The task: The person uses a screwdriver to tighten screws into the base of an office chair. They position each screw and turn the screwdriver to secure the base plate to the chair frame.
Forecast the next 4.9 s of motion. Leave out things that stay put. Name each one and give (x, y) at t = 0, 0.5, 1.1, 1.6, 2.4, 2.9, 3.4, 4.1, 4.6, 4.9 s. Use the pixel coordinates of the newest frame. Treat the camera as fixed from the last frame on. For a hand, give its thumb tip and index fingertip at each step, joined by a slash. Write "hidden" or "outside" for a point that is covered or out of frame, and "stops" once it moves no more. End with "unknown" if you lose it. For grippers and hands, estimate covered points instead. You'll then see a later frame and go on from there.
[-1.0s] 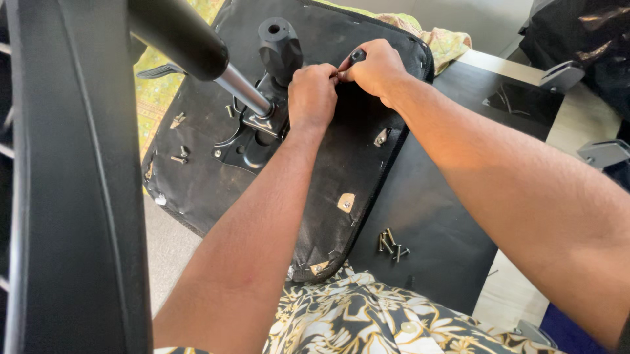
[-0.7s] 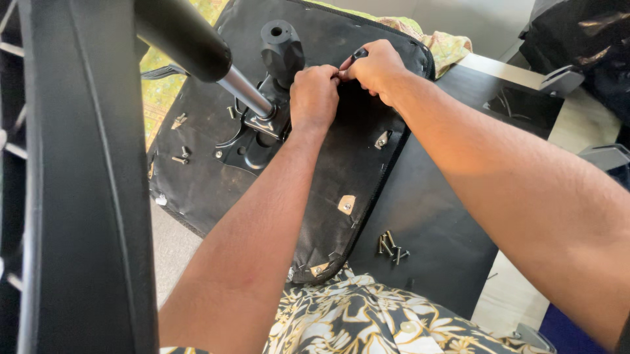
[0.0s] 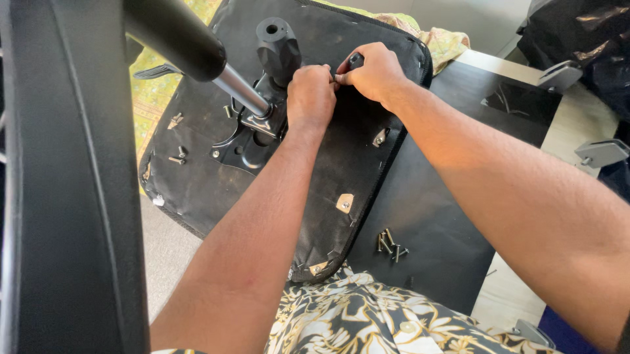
black-handled screwdriver: (351, 63) (349, 54) (358, 29) (353, 6) (341, 18) (330, 20) (327, 26) (326, 26) (334, 29) (341, 36)
left hand: (330, 71)/(330, 88) (333, 72)/(334, 61) (336, 72)/(328, 73) (331, 64)/(324, 70) (327, 69)/(326, 63) (324, 74)/(327, 65) (329, 79)/(322, 71) stops
right hand: (340, 80)/(344, 74) (339, 66)/(347, 65) outside outside outside outside outside outside outside (329, 33)/(339, 7)

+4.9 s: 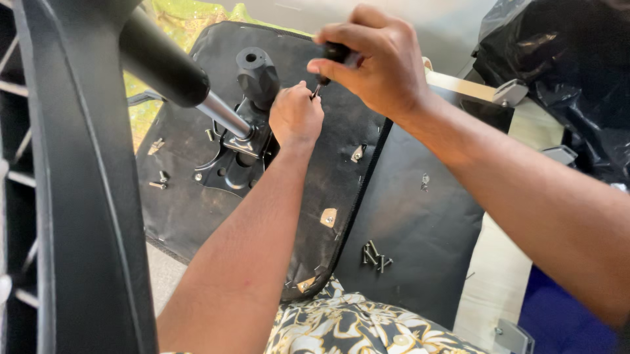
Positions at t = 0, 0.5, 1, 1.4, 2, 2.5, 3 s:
black-handled screwdriver: (329, 65) (323, 67) (315, 67) (321, 66) (311, 60) (317, 69) (322, 77)
right hand: (318, 63)/(326, 40) (305, 62)/(297, 36) (302, 41)/(294, 26) (313, 47)/(306, 28) (292, 58)/(285, 25) (293, 64)/(279, 36) (300, 68)/(295, 46)

